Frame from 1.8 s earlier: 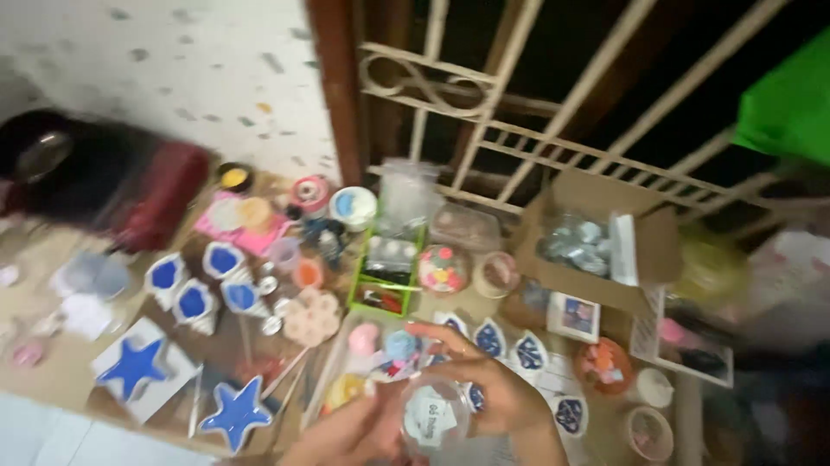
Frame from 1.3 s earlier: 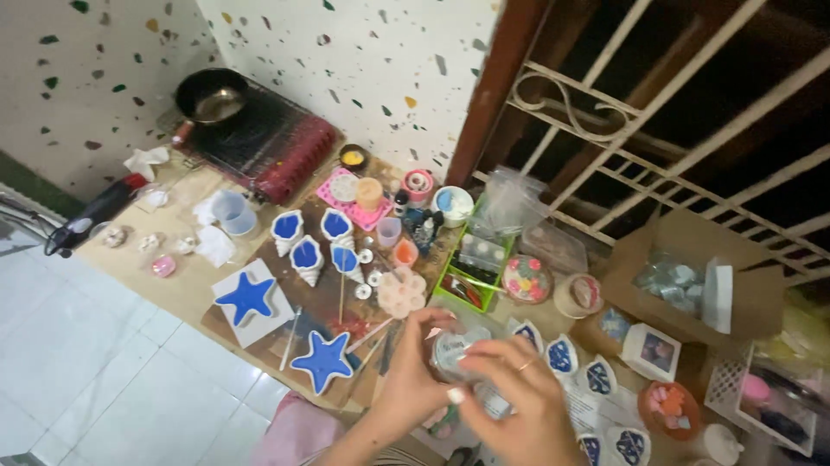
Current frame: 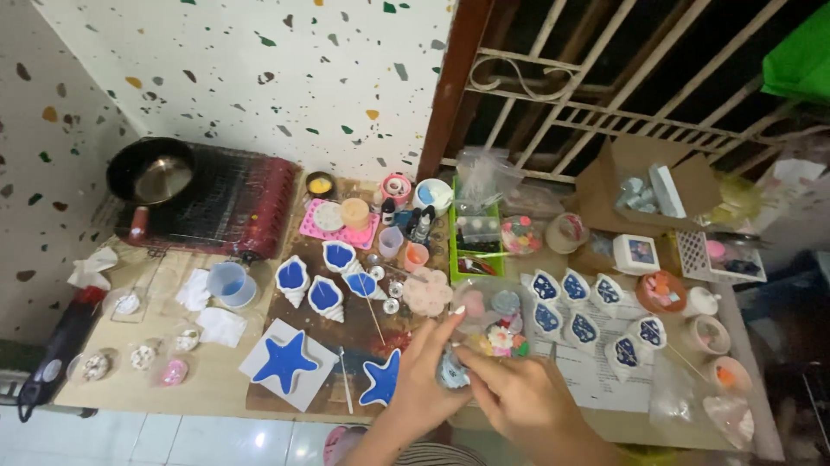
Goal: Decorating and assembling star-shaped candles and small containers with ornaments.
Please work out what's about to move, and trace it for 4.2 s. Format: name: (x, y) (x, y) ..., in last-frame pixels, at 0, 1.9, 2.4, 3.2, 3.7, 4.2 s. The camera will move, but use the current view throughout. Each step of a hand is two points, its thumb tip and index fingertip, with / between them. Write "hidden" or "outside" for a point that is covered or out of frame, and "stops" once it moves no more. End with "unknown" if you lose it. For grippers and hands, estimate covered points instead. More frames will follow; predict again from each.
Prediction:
small clear round container: (453, 369) hidden (622, 174) hidden hidden hidden
small white printed label: hidden hidden hidden hidden (457, 359) (399, 393)
left hand: (473, 379)/(459, 312) (621, 174)/(618, 167) (630, 170)/(617, 165) (475, 376)/(478, 369) (279, 327)/(278, 326) (285, 315)/(290, 312)

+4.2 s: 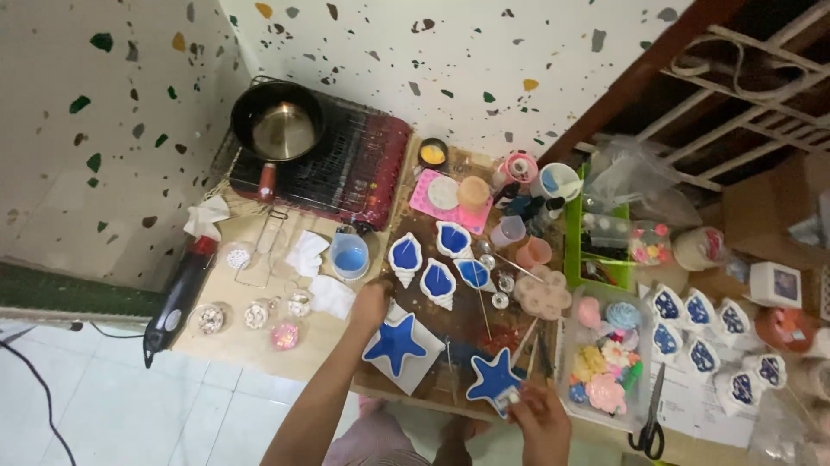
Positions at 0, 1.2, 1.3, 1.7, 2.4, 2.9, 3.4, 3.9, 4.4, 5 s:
small white printed label: (507, 399) outside outside outside outside outside outside outside outside outside
left hand: (388, 296)/(391, 293) outside outside outside outside outside outside outside outside outside
right hand: (522, 403)/(525, 388) outside outside outside outside outside outside outside outside outside

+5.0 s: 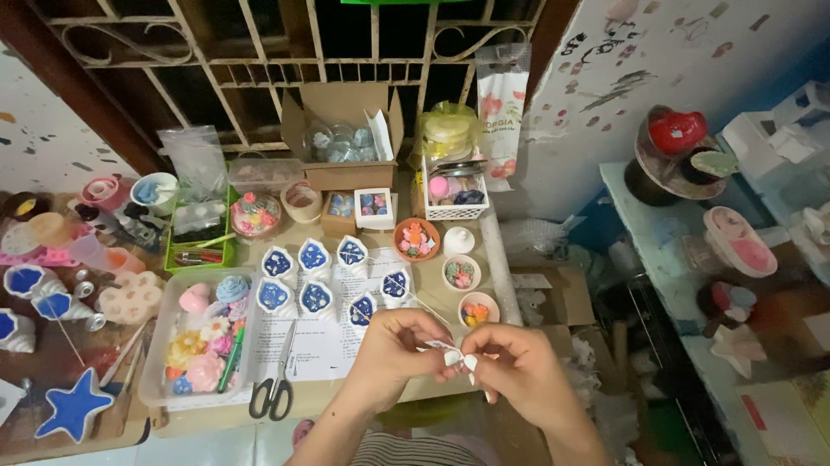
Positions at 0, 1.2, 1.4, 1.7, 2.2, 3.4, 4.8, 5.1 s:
small white printed label: (442, 346) (446, 363) (446, 365) (450, 368) (448, 365) (467, 342) (166, 456) (121, 463)
left hand: (444, 355)/(444, 345) (450, 381)/(446, 365) (450, 380)/(443, 365) (450, 378)/(441, 367) (449, 378)/(445, 365) (470, 347)/(473, 336) outside/(113, 465) outside
right hand: (474, 363)/(466, 360) (477, 383)/(467, 379) (478, 381)/(470, 376) (478, 381)/(471, 376) (480, 382)/(472, 375) (601, 367)/(606, 376) (210, 428)/(200, 439) (130, 460)/outside

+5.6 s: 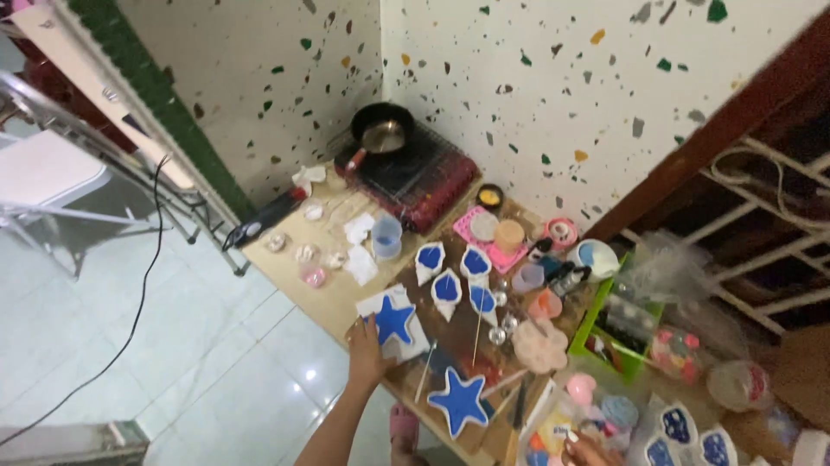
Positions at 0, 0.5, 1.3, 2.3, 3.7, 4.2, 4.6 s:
blue star candle in white dish: (392, 321) (397, 310) (393, 274) (391, 266) (291, 354) (370, 309) (379, 318)
white paper sheet: (398, 329) (398, 329) (398, 329) (398, 329) (372, 278) (411, 323) (405, 312)
small white printed label: (562, 431) (517, 394) (424, 316) (404, 267) hidden hidden hidden
left hand: (397, 353)/(373, 311) (395, 335)/(382, 283) (384, 291)/(372, 248) (367, 285)/(403, 278) (297, 365)/(257, 340) (371, 326)/(349, 285) (380, 334)/(362, 293)

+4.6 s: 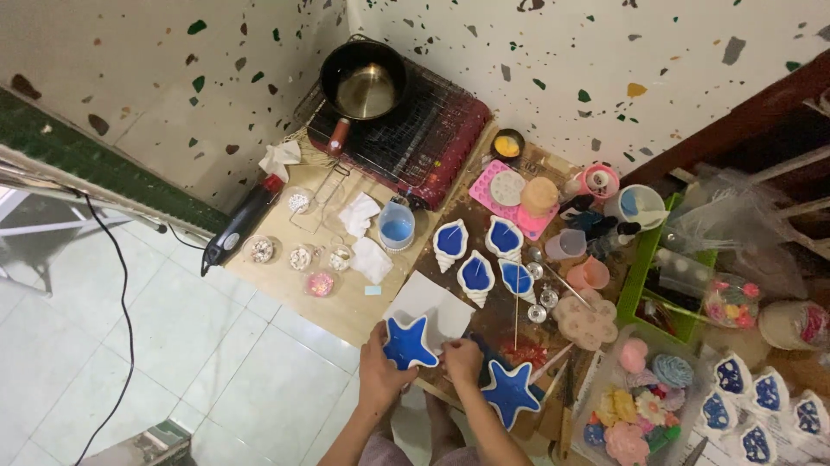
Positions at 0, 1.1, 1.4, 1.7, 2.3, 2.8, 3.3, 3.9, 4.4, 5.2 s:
blue star candle in white dish: (407, 343) (434, 317) (433, 319) (433, 319) (433, 319) (433, 319) (433, 319) hidden hidden hidden
small pale blue-backed printed label: (372, 290) (372, 290) (371, 291) (377, 291) (476, 460) outside outside outside outside outside
left hand: (416, 369)/(383, 322) (417, 336)/(406, 292) (373, 296)/(365, 282) (380, 293)/(373, 285) (458, 457)/(467, 451) outside outside outside outside outside
right hand: (443, 342)/(445, 348) (506, 411)/(505, 418) (525, 439)/(530, 437) (522, 461)/(526, 456) (497, 454)/(483, 458) outside outside outside outside outside

